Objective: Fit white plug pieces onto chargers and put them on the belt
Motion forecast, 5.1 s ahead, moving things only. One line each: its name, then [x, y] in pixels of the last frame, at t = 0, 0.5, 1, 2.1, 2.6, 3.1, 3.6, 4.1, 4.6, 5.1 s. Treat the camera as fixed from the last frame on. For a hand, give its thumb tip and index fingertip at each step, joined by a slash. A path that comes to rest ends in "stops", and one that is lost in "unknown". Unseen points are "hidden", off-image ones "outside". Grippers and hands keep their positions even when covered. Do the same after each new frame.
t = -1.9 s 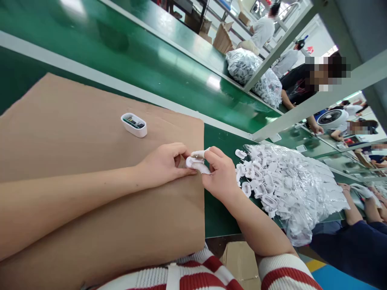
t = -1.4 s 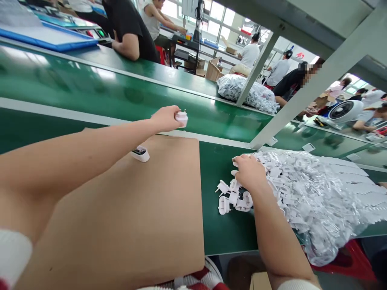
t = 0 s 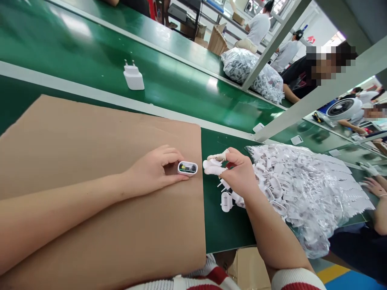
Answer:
white charger body: [187, 168] [177, 171] [172, 172] [156, 82] [33, 16] stops
white two-pin plug piece: [211, 164] [155, 165] [133, 173] [156, 74] outside stops
white charger body: [258, 128] [258, 128] [258, 128] [258, 128] [258, 128] [258, 128] [258, 128] [258, 128] [258, 128] [182, 105]
white two-pin plug piece: hidden hidden hidden [223, 178] [206, 158] [194, 161] [188, 168] [193, 167] [194, 163] [213, 153]
left hand: [190, 175]/[185, 168] [191, 176]/[187, 172] [190, 175]/[188, 173] [164, 85]/[159, 83] [192, 134]/[190, 126] [192, 163]/[192, 162] [193, 162]/[182, 168] [186, 143]/[188, 158] [186, 121]/[183, 127] [191, 113]/[179, 103]
right hand: [207, 168]/[209, 162] [197, 171]/[188, 167] [198, 171]/[195, 175] [239, 179]/[222, 176] [216, 165]/[206, 159] [203, 176]/[199, 170] [197, 179]/[197, 179] [189, 175]/[192, 170] [187, 170]/[195, 165] [216, 155]/[210, 150]

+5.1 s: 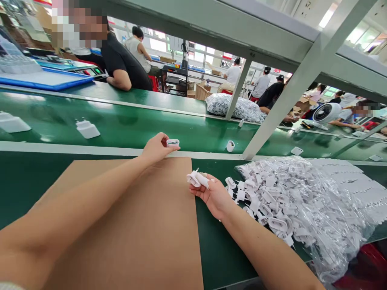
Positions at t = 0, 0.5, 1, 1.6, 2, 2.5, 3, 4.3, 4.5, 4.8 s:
white charger body: [173, 144] [178, 199] [182, 199] [176, 199] [172, 199] [171, 200] [167, 201] [161, 201] [159, 200] [173, 174]
white two-pin plug piece: [195, 178] [183, 179] [159, 183] [139, 195] [141, 196] [140, 196] [145, 198] [155, 195] [156, 195] [172, 169]
left hand: [179, 149]/[170, 144] [181, 214]/[180, 191] [179, 204]/[179, 201] [179, 206]/[175, 205] [178, 206]/[176, 205] [178, 206]/[176, 205] [179, 206]/[174, 206] [168, 187]/[176, 188] [172, 210]/[181, 199] [182, 177]/[183, 172]
right hand: [195, 179]/[194, 176] [190, 183]/[193, 169] [188, 188]/[185, 167] [178, 195]/[172, 195] [180, 196]/[179, 203] [184, 198]/[177, 200] [183, 199]/[178, 202] [181, 197]/[179, 196] [181, 198]/[178, 196] [218, 184]/[214, 170]

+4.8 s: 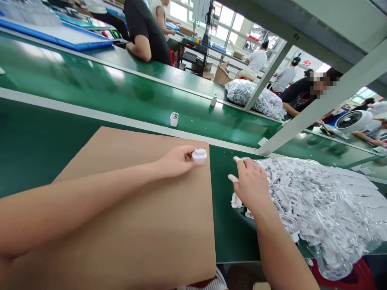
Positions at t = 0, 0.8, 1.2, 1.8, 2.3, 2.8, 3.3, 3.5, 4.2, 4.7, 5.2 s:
white charger body: [199, 158] [112, 106] stops
white two-pin plug piece: [200, 152] [107, 98] stops
white charger body: [174, 119] [159, 114] [185, 147] [199, 171] [197, 172] [192, 173] [181, 177] [179, 178] [180, 182] [196, 183] [177, 119]
white two-pin plug piece: hidden hidden [223, 174] [219, 176] [217, 180] [210, 172] [194, 179] [191, 178] [191, 180] [199, 177] [177, 113]
white two-pin plug piece: hidden [230, 168] [221, 163] [221, 163] [221, 163] [221, 163] [221, 163] [221, 163] [221, 163] [221, 163] [221, 169]
left hand: [204, 162]/[203, 157] [164, 117]/[156, 113] [188, 147]/[184, 141] [199, 178]/[198, 173] [199, 179]/[199, 174] [198, 185]/[200, 177] [199, 187]/[200, 183] [198, 187]/[200, 185] [199, 186]/[199, 184] [202, 186]/[199, 182] [178, 121]/[172, 116]
right hand: [236, 175]/[234, 161] [236, 173]/[225, 166] [237, 172]/[226, 162] [228, 181]/[218, 176] [214, 184]/[214, 169] [207, 179]/[209, 166] [205, 181]/[203, 184] [202, 180]/[201, 183] [207, 181]/[203, 185] [202, 181]/[203, 178] [229, 176]/[219, 169]

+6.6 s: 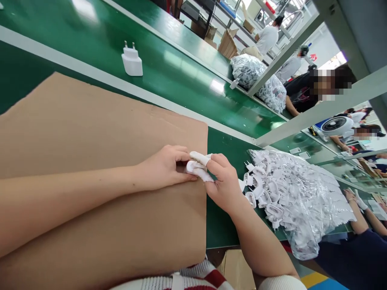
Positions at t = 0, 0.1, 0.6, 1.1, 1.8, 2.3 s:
white charger body: [190, 168] [188, 168] [186, 167] [185, 169] [211, 131] [190, 94]
white two-pin plug piece: [195, 165] [194, 165] [196, 165] [196, 166] [199, 121] [183, 85]
left hand: [200, 176]/[195, 172] [200, 176]/[196, 171] [198, 177]/[191, 174] [198, 175]/[189, 176] [203, 136]/[199, 130] [192, 97]/[177, 80]
right hand: [205, 170]/[195, 169] [205, 168]/[194, 165] [206, 169]/[196, 166] [207, 172]/[200, 176] [186, 177]/[200, 149] [159, 193]/[168, 179]

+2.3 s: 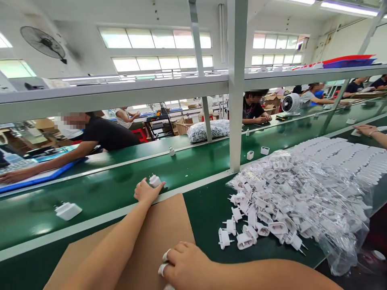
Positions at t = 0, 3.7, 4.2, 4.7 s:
white charger body: [156, 183] hidden hidden outside
white two-pin plug piece: [154, 178] hidden hidden [3, 229]

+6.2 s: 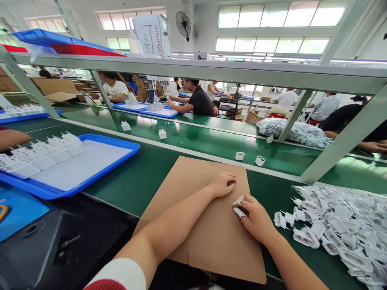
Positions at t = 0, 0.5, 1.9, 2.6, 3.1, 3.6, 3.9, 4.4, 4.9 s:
white charger body: [239, 156] [239, 156] [247, 188] [240, 187] [242, 189] [245, 167] [238, 153] [234, 152] [234, 152]
white two-pin plug piece: hidden hidden [259, 186] [243, 186] [245, 187] [249, 163] [242, 149] [236, 148] [236, 148]
white charger body: [260, 161] [260, 161] [260, 161] [260, 161] [260, 161] [260, 161] [260, 161] [229, 150] [264, 179]
white two-pin plug piece: hidden hidden hidden hidden hidden hidden hidden [262, 201] [261, 186]
left hand: [233, 184]/[237, 184] [241, 191]/[242, 181] [246, 200]/[243, 188] [246, 197]/[243, 196] [247, 198]/[243, 196] [241, 171]/[237, 168] [231, 155]/[228, 152] [216, 150]/[207, 147] [246, 188]/[246, 180]
right hand: [240, 209]/[239, 214] [237, 216]/[234, 216] [253, 194]/[248, 184] [249, 194]/[246, 196] [251, 197]/[245, 194] [268, 201]/[265, 187] [277, 211]/[272, 204] [271, 208]/[262, 200] [258, 187]/[259, 184]

